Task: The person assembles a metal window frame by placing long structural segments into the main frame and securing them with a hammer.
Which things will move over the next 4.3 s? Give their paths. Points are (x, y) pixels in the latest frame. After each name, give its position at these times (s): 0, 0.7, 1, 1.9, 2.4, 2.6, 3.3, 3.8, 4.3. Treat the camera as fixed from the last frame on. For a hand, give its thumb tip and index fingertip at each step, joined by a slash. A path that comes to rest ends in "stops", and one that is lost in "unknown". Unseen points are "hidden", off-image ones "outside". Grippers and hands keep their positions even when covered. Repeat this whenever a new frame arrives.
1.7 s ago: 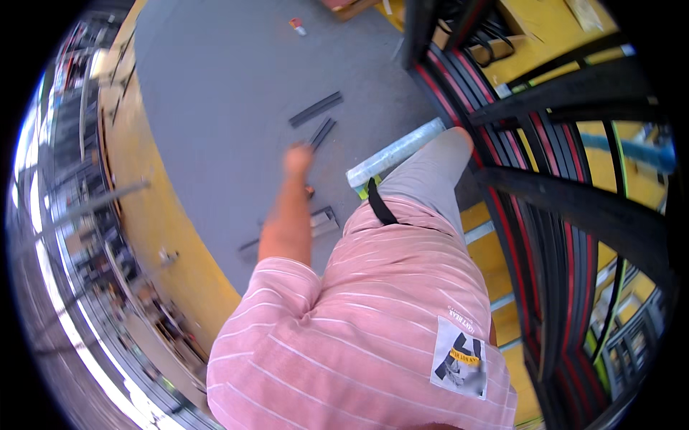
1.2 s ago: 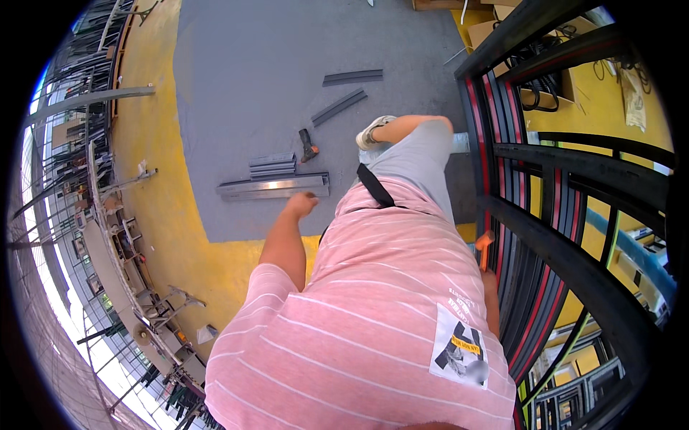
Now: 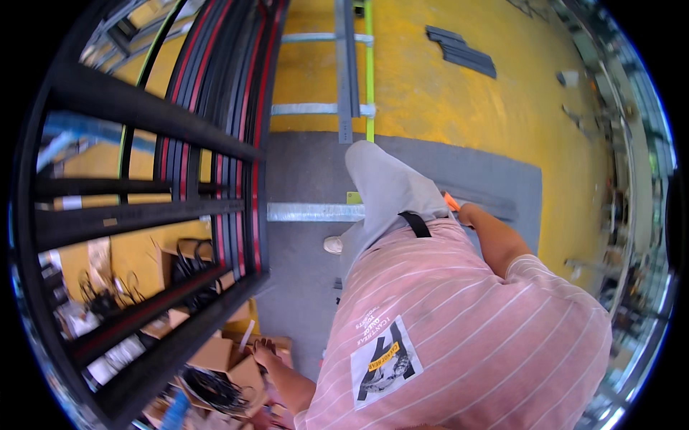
orange mallet: (451, 202) (458, 216) (485, 121) (469, 69) (463, 63) (464, 64) (459, 63) (455, 62) (468, 61)
long grey metal strip: hidden hidden hidden (451, 39) (451, 39) (451, 39) (457, 41) (456, 39) (467, 24)
long grey metal strip: hidden hidden hidden hidden hidden hidden hidden (453, 43) (465, 28)
left hand: (260, 341)/(258, 338) (356, 137)/(349, 140) (397, 74)/(389, 75) (437, 40)/(434, 38) (435, 41)/(435, 37) (433, 42)/(433, 36) (434, 44)/(436, 37) (435, 38)/(436, 34) (451, 27)/(444, 27)
right hand: (460, 216)/(463, 219) (467, 223)/(467, 228) (490, 130)/(490, 135) (473, 61)/(470, 66) (466, 55)/(462, 60) (466, 57)/(462, 62) (461, 56)/(458, 59) (458, 55)/(453, 59) (467, 58)/(465, 61)

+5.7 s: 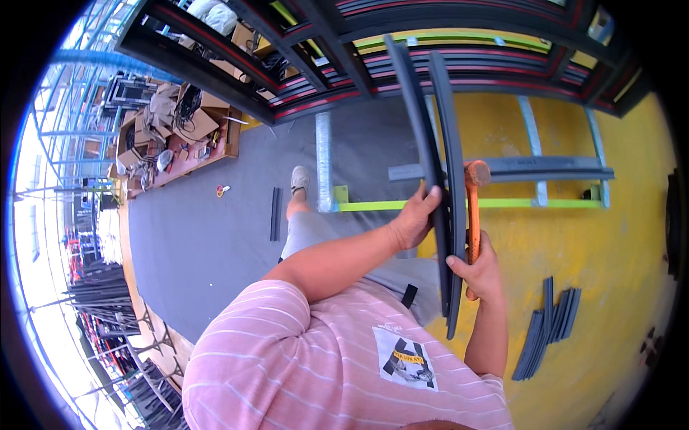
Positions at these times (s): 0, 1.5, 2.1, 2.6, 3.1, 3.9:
orange mallet: (475, 213) (407, 163) (397, 161) (382, 144) (359, 117) (359, 100)
long grey metal strip: (428, 167) (321, 103) (318, 104) (326, 104) (329, 102) (334, 102)
long grey metal strip: (454, 183) (407, 149) stops
left hand: (441, 188)/(451, 176) (320, 115)/(320, 96) (323, 116)/(321, 97) (324, 119)/(324, 100) (328, 115)/(328, 97) (331, 115)/(335, 99)
right hand: (451, 259)/(469, 234) (399, 157)/(401, 163) (390, 157)/(394, 159) (369, 147)/(373, 148) (352, 129)/(362, 123) (353, 110)/(362, 102)

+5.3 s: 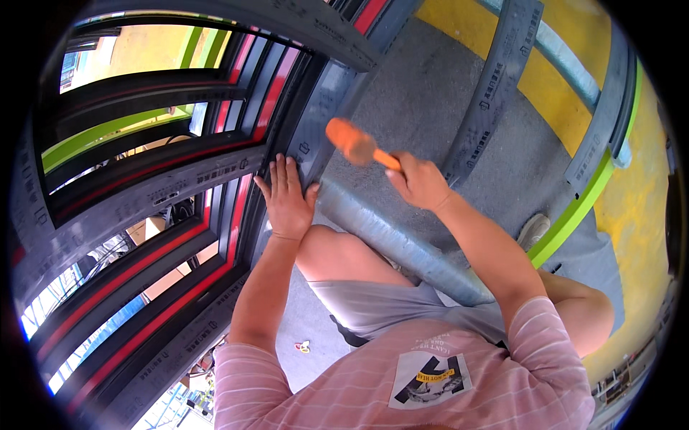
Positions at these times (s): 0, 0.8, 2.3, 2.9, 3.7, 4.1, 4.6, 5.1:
orange mallet: (371, 153) (388, 151) (312, 216) (520, 114) hidden hidden hidden hidden
long grey metal strip: (296, 167) (297, 171) (313, 160) (303, 178) stops
left hand: (318, 183)/(289, 157) (322, 183)/(290, 159) (333, 166)/(305, 152) (359, 201)/(343, 179) unknown
right hand: (390, 176)/(390, 159) (381, 164)/(386, 155) (348, 227)/(343, 205) (493, 126)/(507, 124) unknown

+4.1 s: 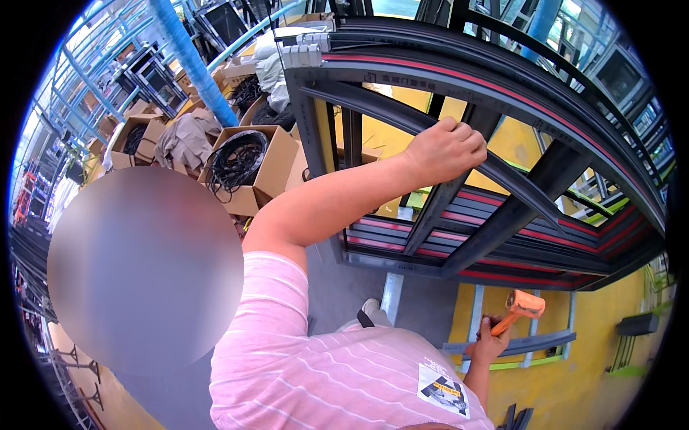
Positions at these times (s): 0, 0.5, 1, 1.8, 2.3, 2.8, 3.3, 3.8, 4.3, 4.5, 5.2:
orange mallet: (512, 314) (495, 304) (491, 274) (523, 181) (533, 181) (525, 189) (527, 177) (529, 173) (520, 210) (538, 196) (534, 194)
long grey metal strip: (447, 138) (454, 114) (464, 105) (475, 114) (477, 115) (475, 114) (472, 114) (473, 109) (470, 109) hidden hidden
left hand: (463, 155)/(477, 147) (456, 115)/(469, 109) (443, 101)/(473, 99) (465, 104)/(487, 91) (471, 99)/(488, 91) (470, 97)/(485, 91) (462, 102)/(482, 93) (470, 98)/(477, 97) (473, 93)/(477, 94) (469, 95)/(475, 95) (467, 97)/(475, 93)
right hand: (487, 319)/(491, 320) (472, 308)/(475, 310) (473, 289)/(478, 287) (523, 189)/(527, 171) (532, 190)/(534, 172) (533, 192)/(539, 176) (526, 184)/(528, 175) (532, 182)/(537, 166) (527, 228)/(520, 207) (542, 210)/(535, 189) (547, 204)/(539, 179)

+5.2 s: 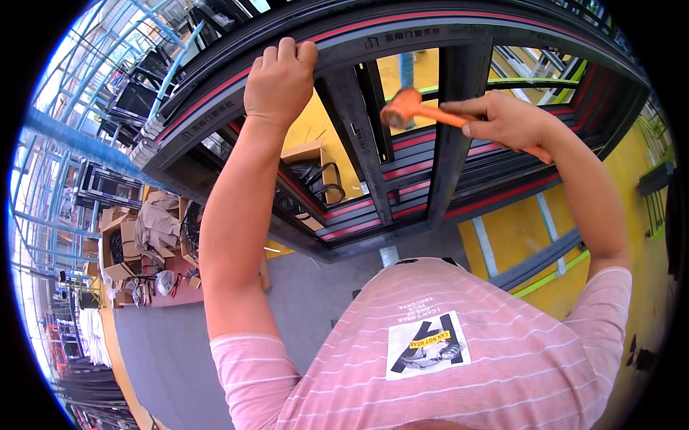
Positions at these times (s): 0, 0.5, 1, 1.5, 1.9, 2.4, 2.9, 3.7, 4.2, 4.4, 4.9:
orange mallet: (447, 118) (447, 126) (451, 116) (345, 166) (220, 166) (405, 225) (517, 152) (532, 119) (528, 118) (520, 132) (502, 101)
left hand: (300, 65)/(300, 57) (306, 71)/(301, 56) (315, 73)/(304, 57) (313, 56)/(309, 42) (324, 52)/(316, 42) (323, 70)/(322, 42) (451, 108)/(412, 71) (469, 109)/(437, 83) (474, 110)/(432, 78) stops
right hand: (469, 121)/(446, 95) (470, 133)/(443, 113) (474, 121)/(449, 101) (339, 176)/(317, 162) (233, 165)/(222, 148) (402, 237)/(400, 223) (529, 168)/(510, 154) (543, 124)/(528, 107) (533, 105)/(521, 86) (526, 105)/(509, 89) (503, 79)/(491, 83)

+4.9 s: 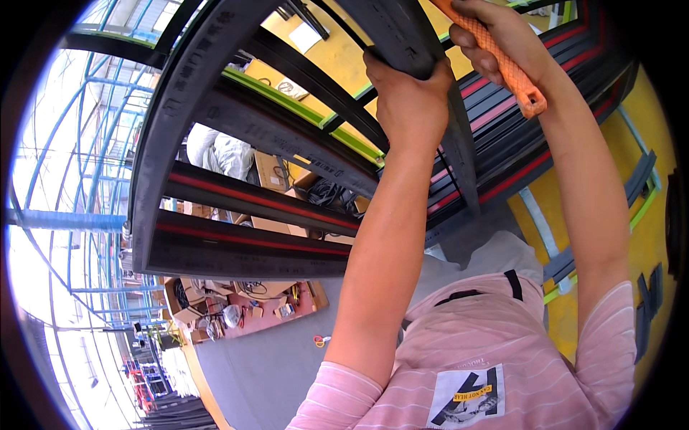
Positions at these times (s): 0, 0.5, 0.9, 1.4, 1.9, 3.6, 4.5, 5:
orange mallet: (479, 38) (477, 43) (497, 77) (526, 255) (494, 257) (484, 210) (541, 316) (614, 236)
left hand: (444, 64)/(368, 51) (446, 64)/(366, 52) (443, 68)/(363, 53) (466, 112)/(403, 89) (435, 84)/(359, 51) outside outside unknown
right hand: (461, 2)/(449, 15) (462, 17)/(442, 19) (490, 42)/(470, 30) (526, 247)/(524, 241) (494, 258)/(495, 247) (491, 221)/(482, 217) (540, 319)/(534, 318) (613, 242)/(610, 242)

